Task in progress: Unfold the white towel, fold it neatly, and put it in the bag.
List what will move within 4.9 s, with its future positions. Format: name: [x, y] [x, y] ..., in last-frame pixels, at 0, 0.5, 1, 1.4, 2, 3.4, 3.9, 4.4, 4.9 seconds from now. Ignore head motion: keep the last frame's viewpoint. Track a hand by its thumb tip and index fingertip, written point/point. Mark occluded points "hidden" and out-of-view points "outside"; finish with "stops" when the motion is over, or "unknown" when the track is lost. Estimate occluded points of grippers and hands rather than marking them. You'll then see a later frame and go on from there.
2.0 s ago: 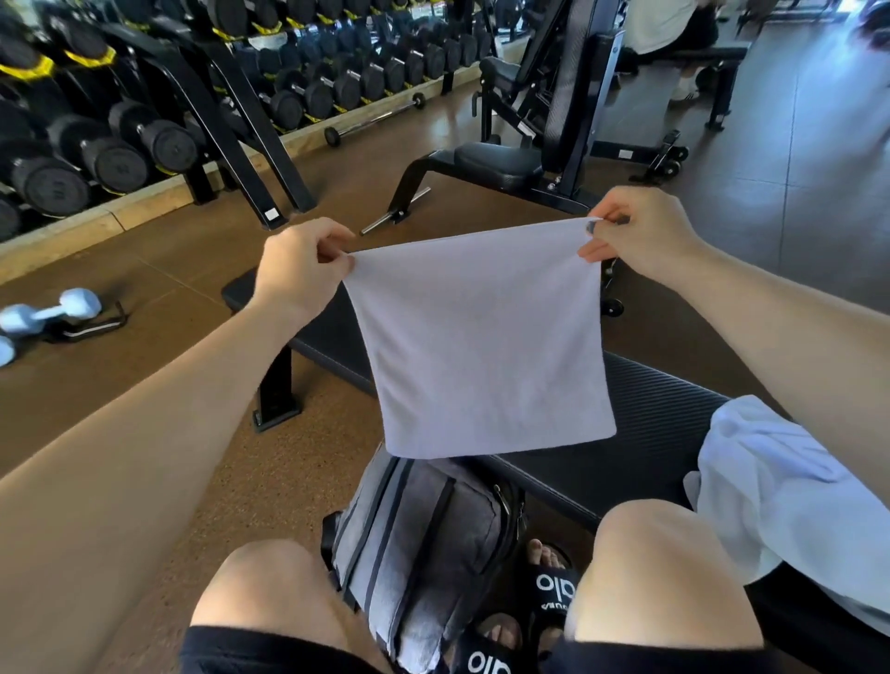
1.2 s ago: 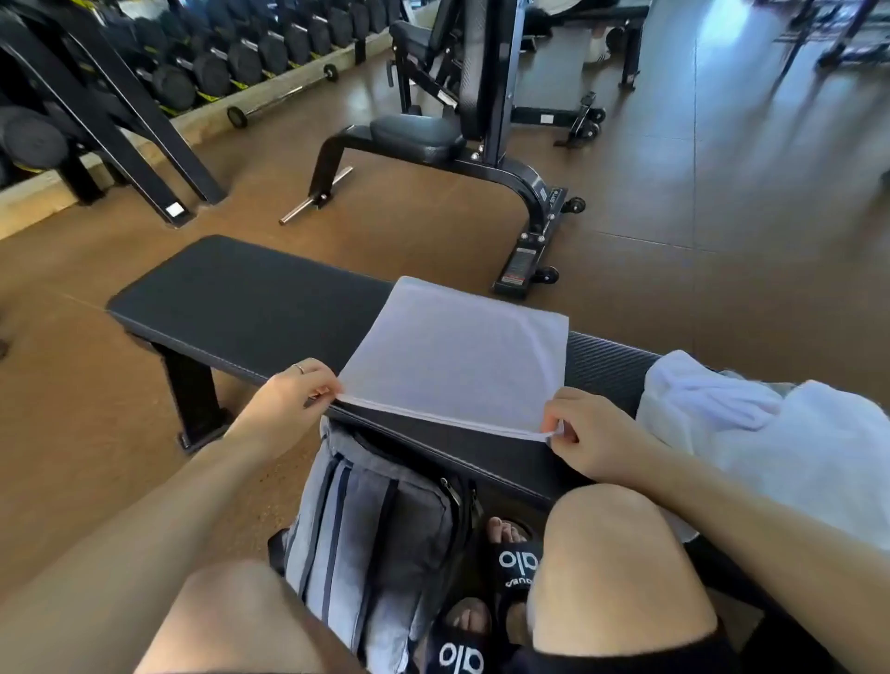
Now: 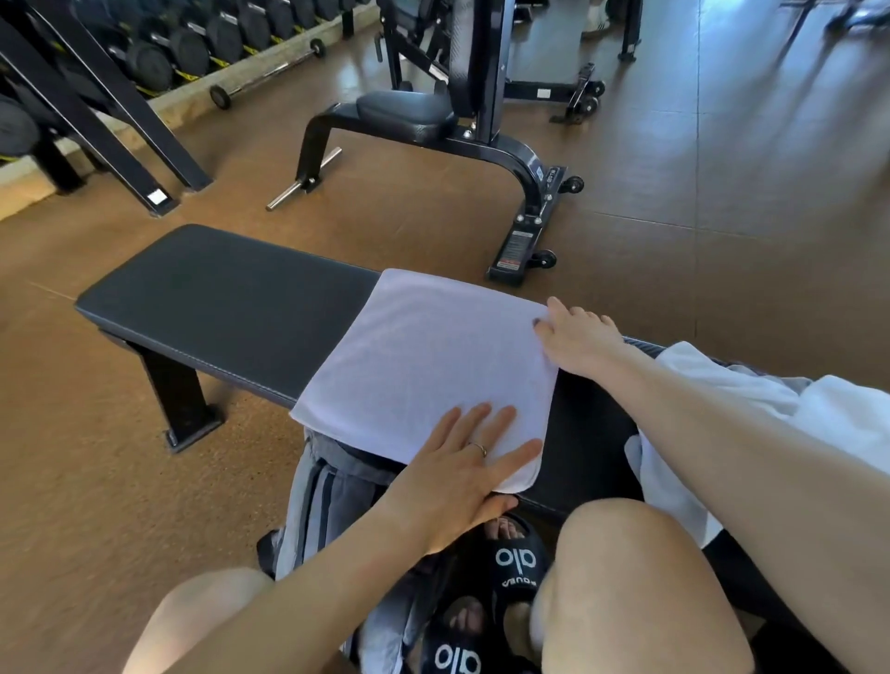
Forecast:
small white towel: [438, 372] [445, 367] [421, 372] [406, 376] [402, 376] [407, 363] [412, 384] [418, 381] [418, 378]
left hand: [511, 494]/[533, 437] [502, 463]/[490, 473] [332, 417]/[335, 440] [303, 422]/[324, 430] [300, 420]/[299, 440] [314, 418]/[314, 415] [358, 463]/[353, 441] [355, 471]/[379, 456] [374, 456]/[372, 452]
right hand: [543, 318]/[555, 306] [576, 303]/[574, 292] [479, 264]/[482, 252] [439, 270]/[434, 272] [438, 263]/[440, 271] [380, 493]/[372, 424] [465, 481]/[423, 424] [450, 453]/[429, 435] [466, 421]/[454, 430]

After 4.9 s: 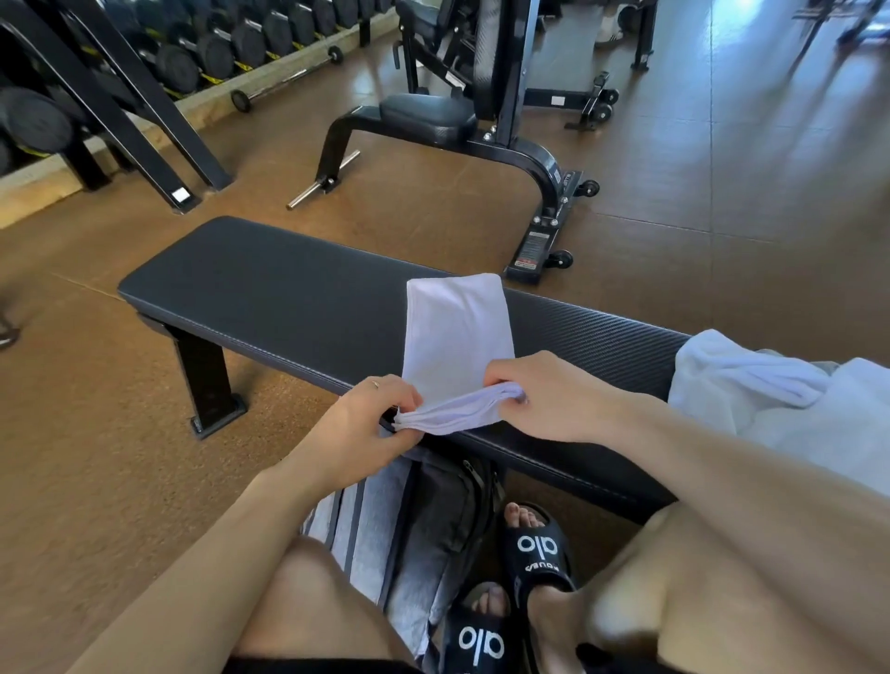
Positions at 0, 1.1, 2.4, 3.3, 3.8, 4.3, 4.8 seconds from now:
left hand: [415, 429]/[415, 424] [413, 365]/[404, 389] [423, 408]/[440, 369] [413, 357]/[401, 368] [425, 384]/[428, 366] [408, 378]/[414, 358] [395, 360]/[391, 369]
right hand: [505, 397]/[495, 404] [496, 357]/[525, 384] [498, 391]/[480, 363] [498, 332]/[503, 336] [507, 368]/[483, 349] [493, 369]/[483, 348] [486, 335]/[490, 337]

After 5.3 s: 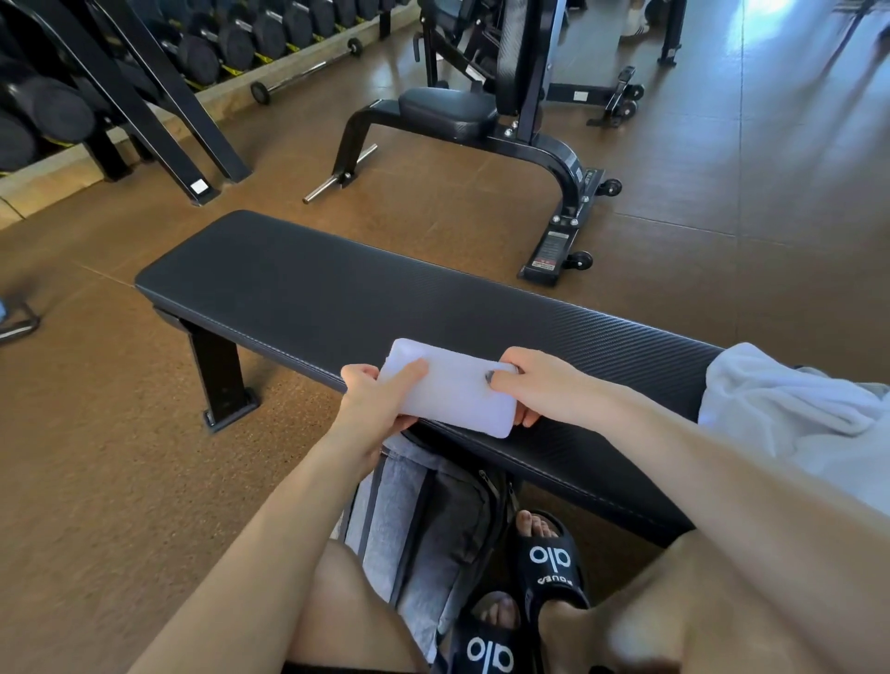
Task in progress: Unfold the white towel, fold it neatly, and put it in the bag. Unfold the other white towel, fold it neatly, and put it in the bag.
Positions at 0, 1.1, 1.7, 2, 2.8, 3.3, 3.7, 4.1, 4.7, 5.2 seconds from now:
small white towel: [451, 388] [472, 378] [379, 402] [322, 477] hidden hidden hidden hidden hidden hidden
long white towel: [800, 417] [800, 417] [800, 417] [800, 417] [800, 417] [800, 417] [868, 457] [816, 445] [604, 385] [516, 365]
grey backpack: [420, 535] [420, 535] [388, 576] [351, 622] [382, 530] [395, 490] stops
left hand: [420, 362]/[386, 371] [389, 414]/[408, 406] [351, 537]/[338, 524] [300, 597]/[302, 580] unknown
right hand: [492, 374]/[498, 386] [466, 365]/[495, 383] [384, 386]/[416, 398] [325, 479]/[346, 464] unknown

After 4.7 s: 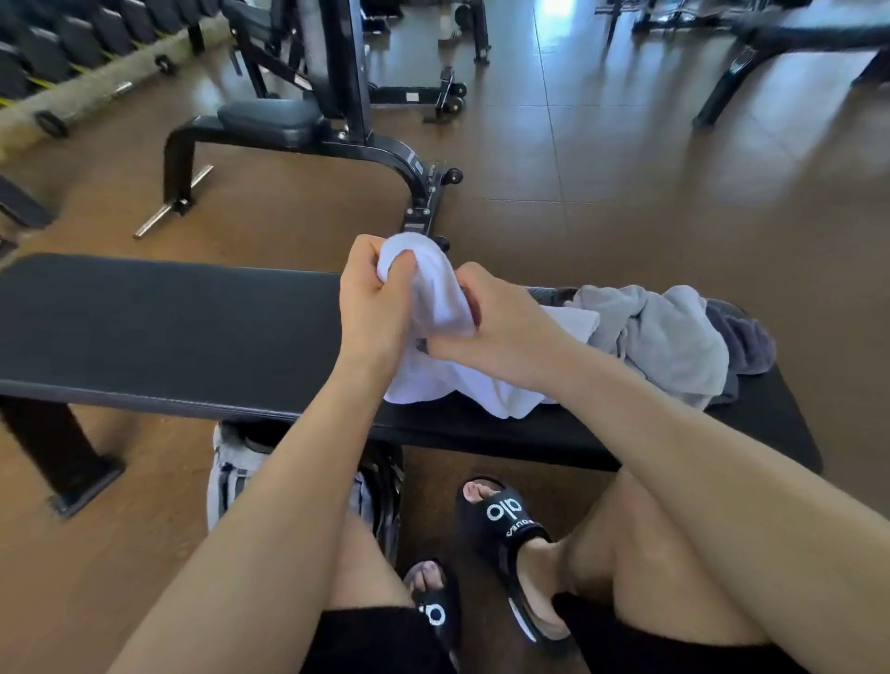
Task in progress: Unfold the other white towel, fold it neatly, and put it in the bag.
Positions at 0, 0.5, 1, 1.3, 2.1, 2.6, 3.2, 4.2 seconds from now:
long white towel: [448, 341] [376, 345] [340, 199] [327, 259] [371, 356] [365, 392] [365, 392] [309, 372]
left hand: [401, 262]/[396, 269] [252, 292]/[247, 291] [131, 117]/[158, 112] [154, 253]/[152, 252] [111, 398]/[143, 387] [183, 346]/[164, 331] [131, 344]/[120, 332] [126, 343]/[115, 328]
right hand: [436, 338]/[452, 313] [443, 278]/[437, 279] [421, 64]/[415, 60] [398, 244]/[411, 247] [372, 432]/[415, 417] [232, 315]/[232, 283] [176, 294]/[174, 277] [164, 254]/[153, 249]

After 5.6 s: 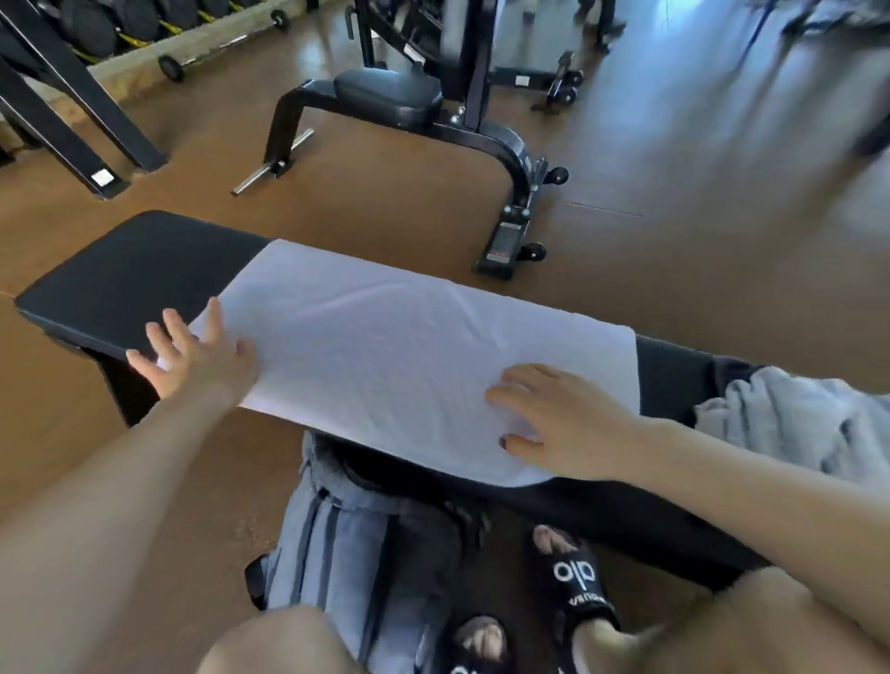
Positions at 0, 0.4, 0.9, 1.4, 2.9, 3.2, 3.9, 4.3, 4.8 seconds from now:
long white towel: [424, 361] [438, 374] [440, 375] [446, 385] [437, 374] stops
left hand: [240, 335]/[215, 306] [537, 501]/[541, 464] [571, 521]/[564, 512] [569, 509]/[570, 494] [638, 555]/[656, 456] [536, 382]/[517, 320] [438, 284]/[429, 280] [433, 275]/[426, 297] [323, 254]/[304, 245]
right hand: [497, 434]/[484, 393] [591, 476]/[604, 486] [622, 562]/[641, 541] [614, 526]/[634, 535] [642, 335]/[631, 348] [606, 324]/[613, 307] [534, 345]/[554, 323] [485, 310]/[499, 288] [487, 319]/[499, 294]

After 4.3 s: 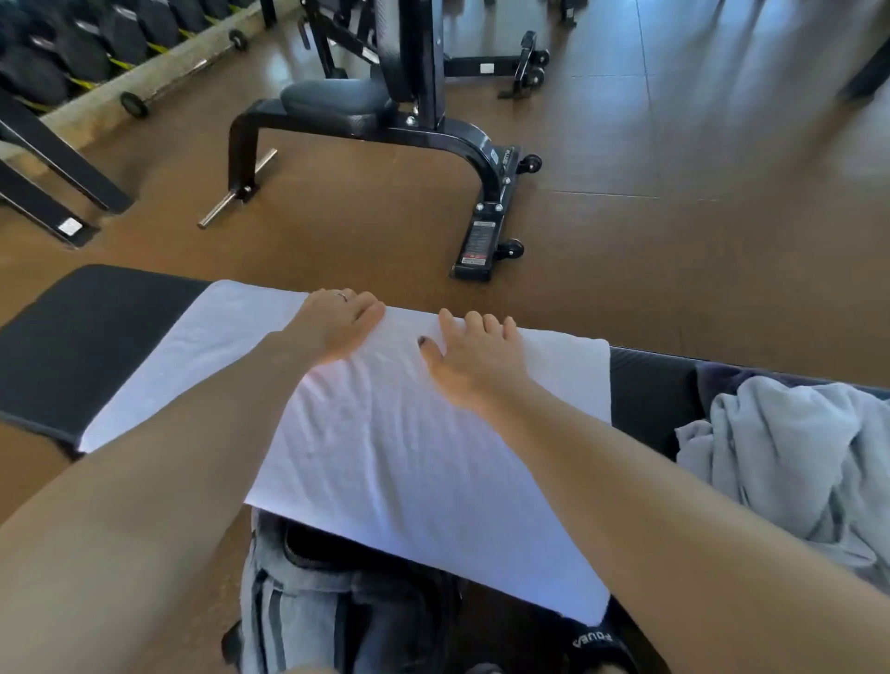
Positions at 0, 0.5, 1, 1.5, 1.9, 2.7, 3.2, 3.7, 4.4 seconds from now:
long white towel: [382, 431] [382, 431] [382, 431] [363, 437] [282, 416] [278, 399] [266, 389] [239, 396] [442, 534]
left hand: [372, 302]/[372, 325] [256, 293]/[240, 284] [552, 582]/[535, 470] [572, 588]/[566, 557] [205, 414]/[201, 466] [73, 440]/[93, 448] [66, 434]/[67, 437] [214, 365]/[161, 314] [518, 451]/[492, 451]
right hand: [427, 338]/[445, 308] [431, 347]/[446, 314] [553, 330]/[559, 321] [591, 335]/[589, 304] [428, 239]/[428, 231] [232, 274]/[234, 275] [233, 257]/[242, 258] [258, 284]/[284, 279] [509, 416]/[522, 424]

